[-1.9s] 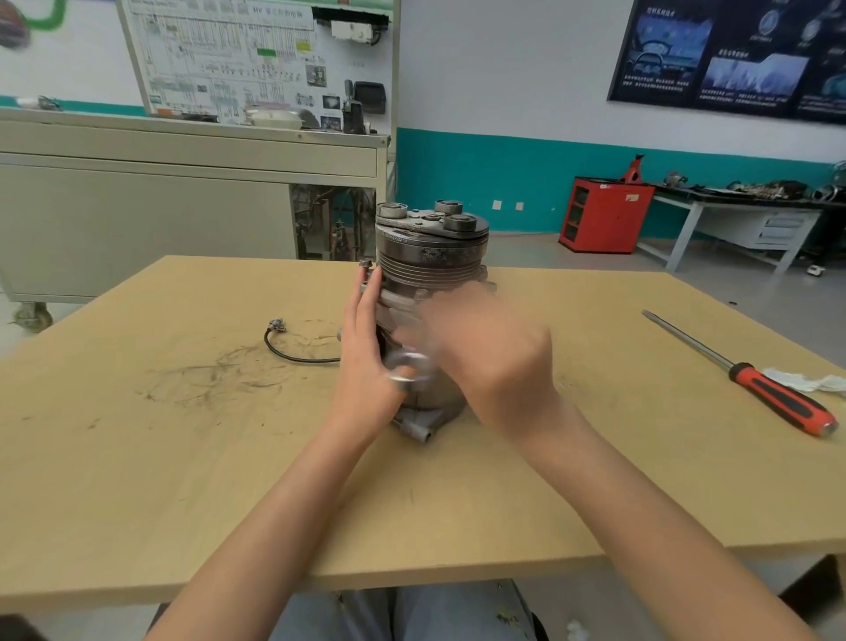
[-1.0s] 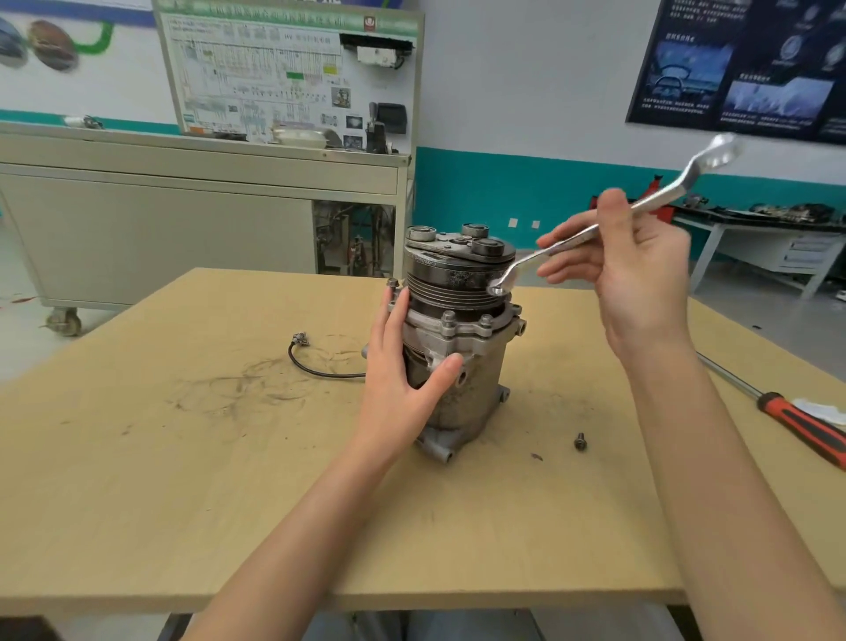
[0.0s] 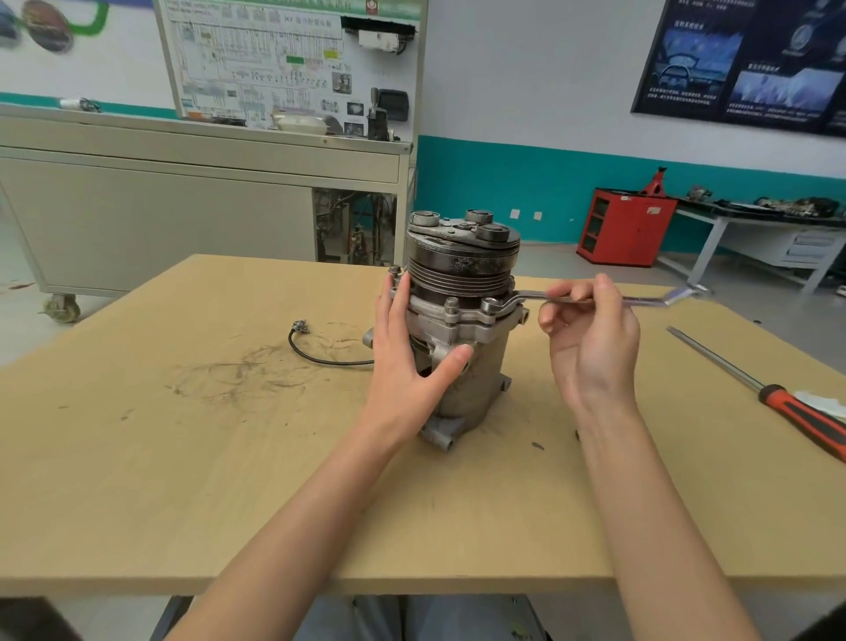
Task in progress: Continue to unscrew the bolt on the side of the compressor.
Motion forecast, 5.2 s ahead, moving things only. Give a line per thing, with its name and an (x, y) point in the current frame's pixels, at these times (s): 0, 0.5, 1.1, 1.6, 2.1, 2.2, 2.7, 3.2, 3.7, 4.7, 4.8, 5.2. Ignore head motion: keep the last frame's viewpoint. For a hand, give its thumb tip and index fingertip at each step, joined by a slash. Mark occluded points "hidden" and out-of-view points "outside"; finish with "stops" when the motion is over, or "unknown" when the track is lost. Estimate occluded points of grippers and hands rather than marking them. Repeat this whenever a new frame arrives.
silver offset ring wrench: (595, 300) (605, 252) (426, 333) (436, 357) (611, 333) (597, 295) (606, 236) (466, 327) (586, 337) (453, 321) (420, 353) (614, 326)
left hand: (472, 342)/(414, 268) (472, 343)/(415, 269) (460, 332)/(432, 271) (454, 335)/(412, 271) (468, 342)/(412, 268) (468, 343)/(411, 268) (464, 347)/(403, 268) (454, 352)/(386, 272) (453, 352)/(386, 275) (453, 352)/(388, 277) (449, 355)/(383, 273) (450, 354)/(384, 271)
right hand: (589, 277)/(572, 298) (616, 226)/(577, 247) (432, 288)/(444, 315) (444, 319)/(455, 320) (581, 303)/(548, 322) (583, 279)/(576, 298) (619, 205)/(551, 232) (467, 324)/(472, 302) (547, 286)/(501, 306) (447, 291)/(472, 306) (430, 320)/(457, 324) (583, 288)/(536, 305)

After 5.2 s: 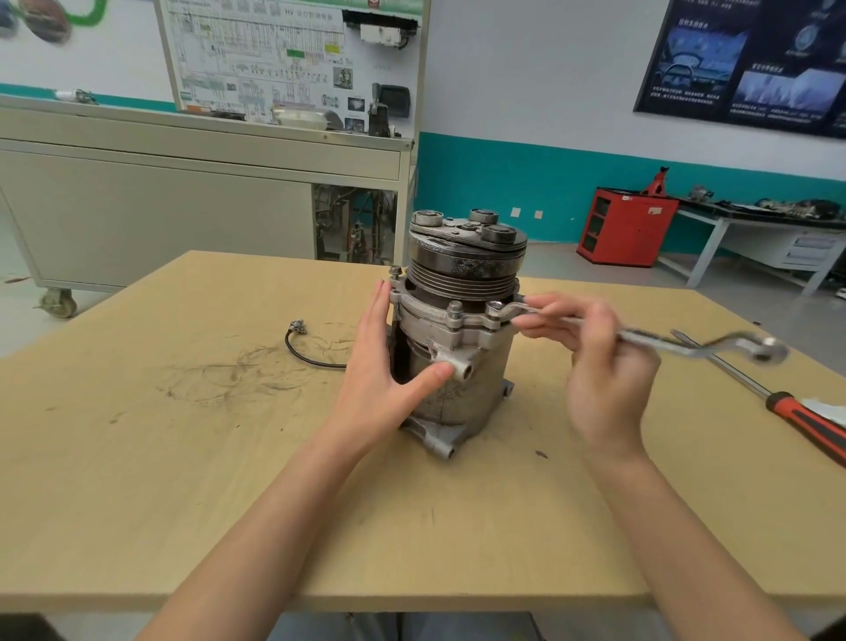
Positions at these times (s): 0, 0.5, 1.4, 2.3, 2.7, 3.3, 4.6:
silver offset ring wrench: (627, 334) (641, 242) (515, 377) (597, 252) (584, 245) (622, 316) (618, 321)
right hand: (594, 293)/(544, 310) (641, 211)/(583, 245) (479, 321)/(487, 321) (607, 237)/(591, 230) (535, 244)/(526, 245) (611, 287)/(572, 301) (589, 275)/(536, 298)

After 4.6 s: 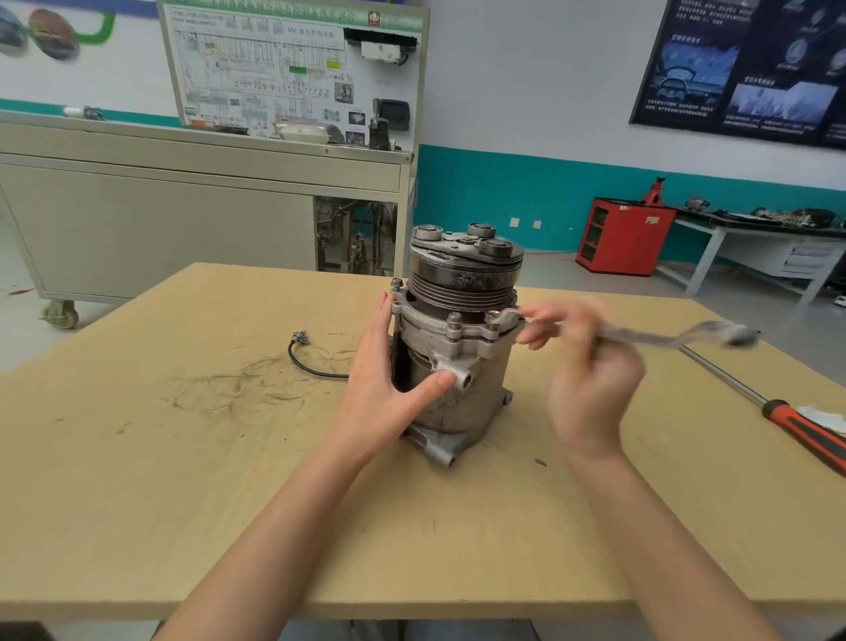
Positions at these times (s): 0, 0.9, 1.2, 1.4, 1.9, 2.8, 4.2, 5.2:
silver offset ring wrench: (611, 332) (536, 308) (469, 360) (439, 364) (590, 341) (487, 321) (554, 262) (594, 265)
right hand: (583, 288)/(532, 310) (500, 284)/(508, 290) (457, 314)/(484, 325) (452, 313)/(470, 334) (548, 286)/(507, 321) (463, 293)/(491, 317) (492, 253)/(510, 284) (608, 232)/(551, 263)

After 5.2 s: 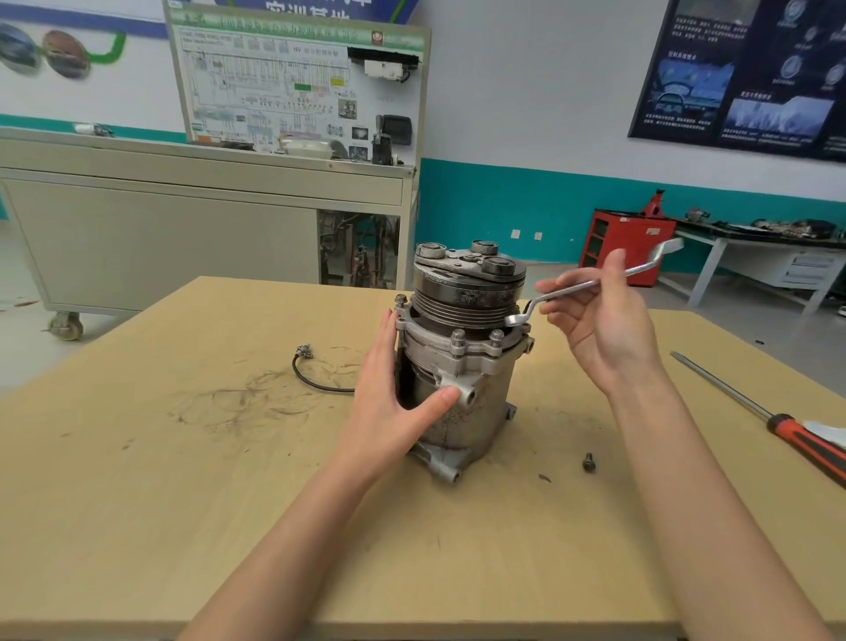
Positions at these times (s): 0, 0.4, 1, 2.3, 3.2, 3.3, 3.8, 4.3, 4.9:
silver offset ring wrench: (595, 283) (461, 293) (606, 352) (595, 323) (600, 366) (619, 362) (593, 283) (611, 352) (475, 370)
left hand: (465, 387)/(397, 303) (459, 383)/(403, 307) (461, 386)/(397, 304) (460, 385)/(394, 304) (461, 382)/(396, 304) (461, 385)/(397, 304) (462, 384)/(396, 302) (461, 384)/(396, 302) (464, 380)/(409, 320)
right hand: (608, 250)/(553, 282) (440, 304)/(483, 318) (560, 308)/(528, 335) (584, 304)/(565, 309) (588, 313)/(548, 321) (599, 322)/(562, 326) (600, 252)/(569, 258) (574, 305)/(547, 301) (446, 307)/(483, 336)

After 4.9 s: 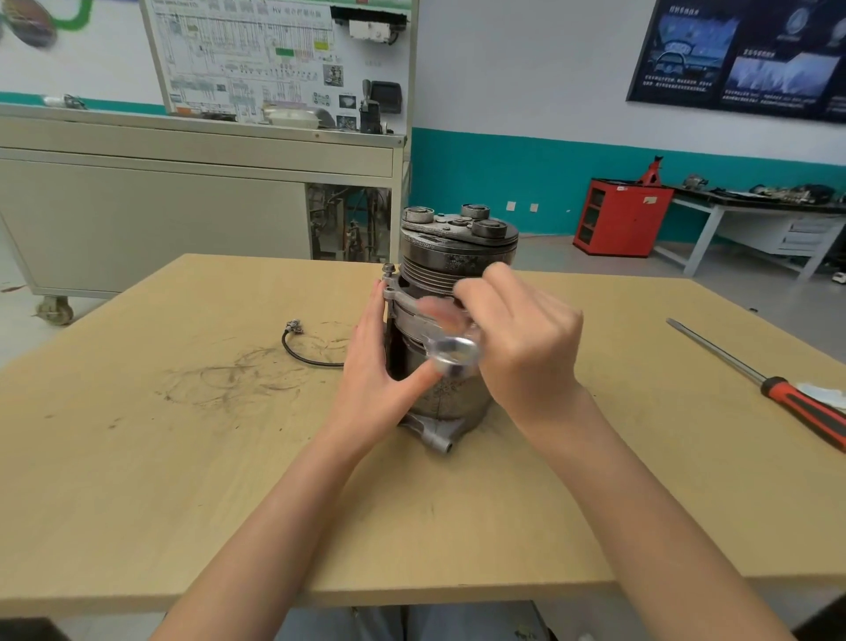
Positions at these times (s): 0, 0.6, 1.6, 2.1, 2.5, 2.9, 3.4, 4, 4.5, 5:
silver offset ring wrench: (465, 337) (567, 247) (438, 337) (484, 306) (515, 285) (541, 268) (573, 236) (603, 217) (607, 379) (653, 301)
short dark bolt: (489, 304) (489, 304) hidden hidden hidden (490, 303) (487, 304) (544, 253) (597, 418) (578, 412)
left hand: (455, 348)/(398, 289) (451, 353)/(383, 271) (452, 353)/(384, 272) (444, 357)/(386, 282) (447, 357)/(388, 279) (452, 352)/(383, 270) (451, 352)/(383, 271) (453, 352)/(383, 270) (457, 324)/(402, 223) (489, 329)/(400, 251)
right hand: (433, 272)/(474, 302) (566, 224)/(551, 225) (449, 296)/(460, 291) unknown

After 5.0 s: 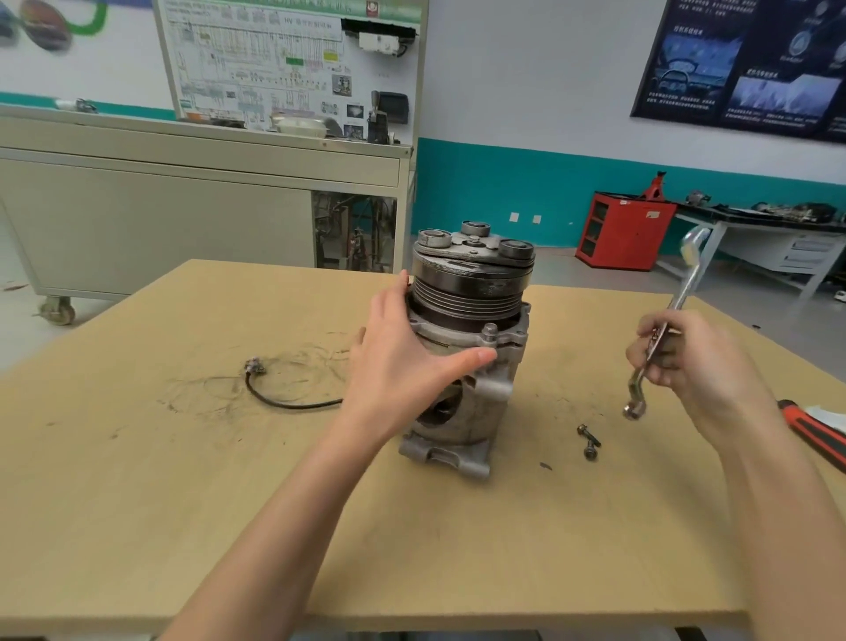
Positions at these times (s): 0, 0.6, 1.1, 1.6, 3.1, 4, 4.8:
silver offset ring wrench: (665, 324) (538, 380) (423, 362) (483, 360) (665, 249) (514, 393) (570, 301)
left hand: (500, 349)/(410, 266) (492, 352)/(410, 262) (473, 347)/(412, 267) (478, 358)/(419, 273) (470, 359)/(418, 274) stops
right hand: (652, 316)/(635, 329) (528, 345)/(525, 321) (473, 328)/(473, 326) (511, 330)/(502, 321) (633, 238)/(596, 252) (511, 348)/(524, 336) (565, 293)/(561, 285)

